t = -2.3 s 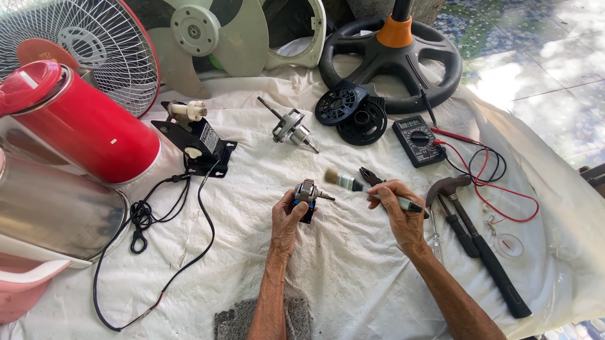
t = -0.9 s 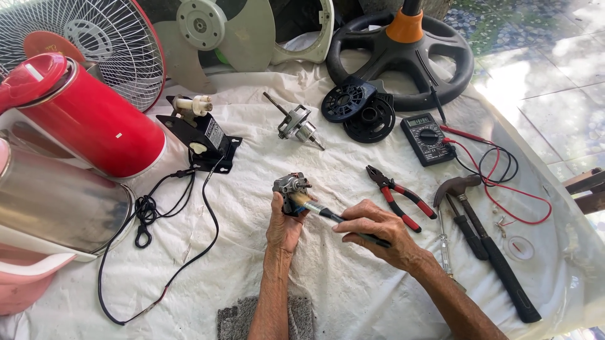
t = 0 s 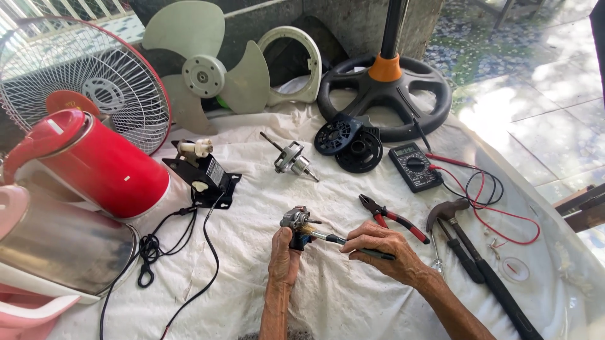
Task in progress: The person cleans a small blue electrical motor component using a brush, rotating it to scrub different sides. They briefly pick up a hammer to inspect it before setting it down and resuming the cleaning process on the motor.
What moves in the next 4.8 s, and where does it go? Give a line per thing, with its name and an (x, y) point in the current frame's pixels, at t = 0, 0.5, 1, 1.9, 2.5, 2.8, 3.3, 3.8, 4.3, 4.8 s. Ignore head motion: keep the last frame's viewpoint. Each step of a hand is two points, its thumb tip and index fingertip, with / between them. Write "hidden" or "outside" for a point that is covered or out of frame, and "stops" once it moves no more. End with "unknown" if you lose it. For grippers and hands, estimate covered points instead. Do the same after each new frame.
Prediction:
small motor with blue coil: (298, 226) (294, 223) (295, 223) (302, 222) (321, 228) stops
paintbrush with pale green handle: (344, 242) (354, 227) (353, 230) (369, 220) (381, 208) (377, 213) (381, 209) (382, 209) (375, 213) (374, 214)
left hand: (288, 227)/(300, 211) (282, 226)/(296, 211) (284, 226)/(296, 210) (304, 225)/(302, 215) (336, 240)/(313, 212) (338, 243)/(316, 215) (339, 244)/(318, 214) (338, 245)/(318, 214) (337, 241)/(314, 212) (340, 242)/(318, 215)
right hand: (349, 258)/(342, 252) (356, 231)/(352, 228) (356, 229)/(351, 230) (377, 210)/(367, 219) (400, 198)/(385, 205) (392, 202)/(377, 211) (396, 197)/(382, 208) (395, 198)/(381, 208) (387, 201)/(374, 211) (391, 204)/(378, 212)

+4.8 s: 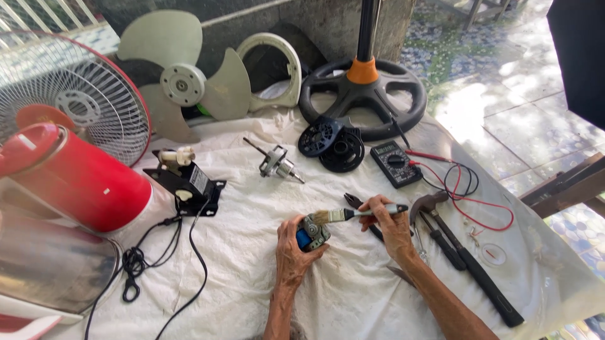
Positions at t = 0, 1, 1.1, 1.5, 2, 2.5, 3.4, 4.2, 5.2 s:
small motor with blue coil: (312, 233) (305, 229) (302, 227) (291, 225) (287, 227) (284, 229) (294, 229) (293, 230) (290, 228)
paintbrush with pale green handle: (358, 213) (367, 210) (364, 208) (354, 215) (350, 215) (345, 217) (342, 230) (345, 222) (344, 225)
left hand: (328, 243)/(305, 217) (323, 240)/(298, 214) (320, 238)/(294, 215) (291, 226)/(289, 217) (274, 230)/(284, 219) (268, 229)/(280, 214) (284, 229)/(296, 221) (286, 231)/(292, 223) (280, 230)/(288, 214)
right hand: (374, 202)/(362, 211) (382, 196)/(368, 208) (382, 196)/(366, 207) (372, 205)/(356, 213) (367, 206)/(353, 211) (356, 216)/(350, 211) (349, 227)/(344, 225) (352, 221)/(349, 218) (350, 222)/(344, 224)

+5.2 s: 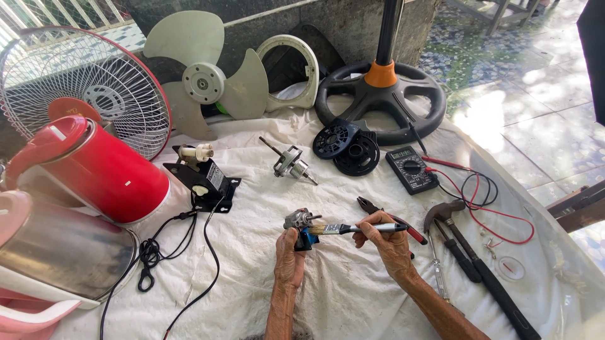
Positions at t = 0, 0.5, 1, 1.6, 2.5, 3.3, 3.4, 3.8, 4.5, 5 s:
small motor with blue coil: (302, 228) (296, 226) (295, 227) (290, 227) (290, 225) (292, 223) (292, 223) (298, 224) (320, 232) (320, 234)
paintbrush with pale green handle: (356, 228) (355, 233) (357, 229) (343, 226) (353, 232) (354, 227) (357, 225) (358, 223) (368, 219) (360, 224)
left hand: (292, 229)/(301, 214) (283, 226)/(295, 215) (280, 227)/(288, 214) (267, 228)/(291, 217) (275, 227)/(283, 213) (285, 227)/(288, 211) (284, 226)/(288, 211) (296, 225)/(296, 208) (338, 243)/(313, 214) (336, 250)/(311, 217)
right hand: (363, 225)/(357, 226) (355, 231)/(351, 232) (359, 228)/(353, 226) (349, 233)/(342, 224) (364, 227)/(351, 230) (367, 219)/(354, 224) (371, 217)/(359, 221) (370, 216)/(357, 220) (381, 213)/(367, 217) (368, 219)/(358, 224)

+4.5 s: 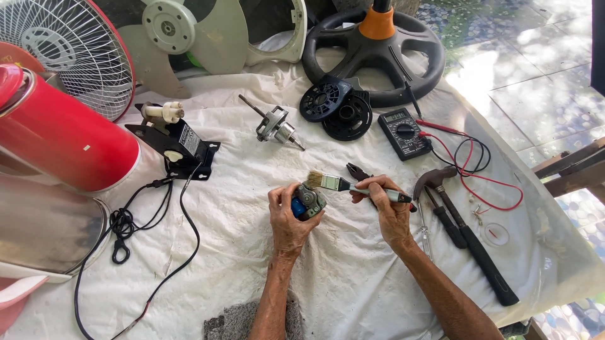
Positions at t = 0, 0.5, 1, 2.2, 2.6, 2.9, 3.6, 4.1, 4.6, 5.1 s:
small motor with blue coil: (306, 201) (306, 204) (304, 203) (316, 209) stops
paintbrush with pale green handle: (358, 189) (349, 195) (349, 195) (363, 199) (360, 202) (365, 201) (366, 205) (371, 196) (372, 191) (372, 187)
left hand: (325, 213)/(299, 183) (323, 219)/(296, 186) (319, 213)/(292, 187) (327, 220)/(314, 188) stops
right hand: (373, 183)/(357, 187) (359, 190)/(347, 194) (361, 193)/(346, 196) (378, 184)/(359, 198) (376, 188)/(357, 203) (379, 186)/(366, 201) (373, 188)/(360, 205) (385, 180)/(367, 195) (387, 177)/(369, 189) (389, 173)/(369, 185)

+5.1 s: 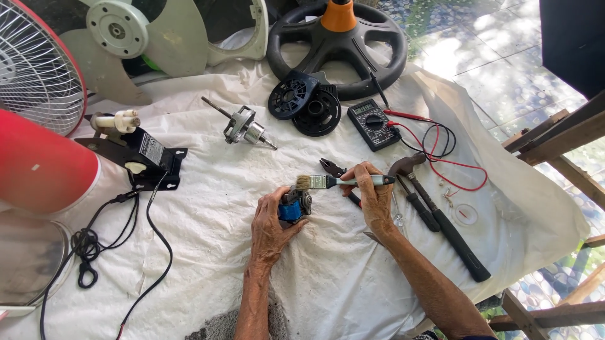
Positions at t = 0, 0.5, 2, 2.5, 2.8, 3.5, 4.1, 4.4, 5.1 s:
paintbrush with pale green handle: (344, 181) (343, 180) (345, 178) (348, 177) (352, 176) (348, 183) (329, 201) (332, 214) (326, 203)
left hand: (308, 218)/(289, 186) (309, 221)/(286, 188) (305, 216)/(280, 187) (306, 217)/(278, 184) (306, 218)/(275, 181) (311, 213)/(282, 180) (311, 212)/(285, 186) stops
right hand: (359, 166)/(341, 180) (361, 163)/(343, 176) (365, 160)/(349, 175) (363, 160)/(350, 175) (368, 157)/(355, 173) (352, 168)/(343, 181) (332, 199)/(332, 206) (333, 202)/(331, 217) (322, 203)/(323, 209)

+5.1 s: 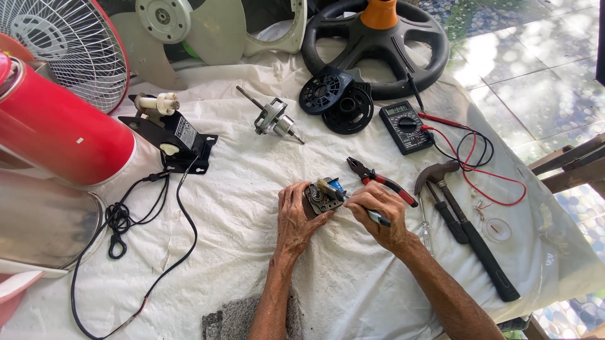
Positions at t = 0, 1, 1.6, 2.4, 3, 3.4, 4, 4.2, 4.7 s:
paintbrush with pale green handle: (352, 202) (352, 192) (365, 190) (383, 183) (388, 180) (385, 178) (376, 180) stops
right hand: (348, 201)/(348, 208) (354, 193)/(348, 197) (370, 177)/(362, 190) (390, 169)/(379, 183) (404, 163)/(386, 177) (397, 165)/(383, 174) (384, 168)/(373, 180) stops

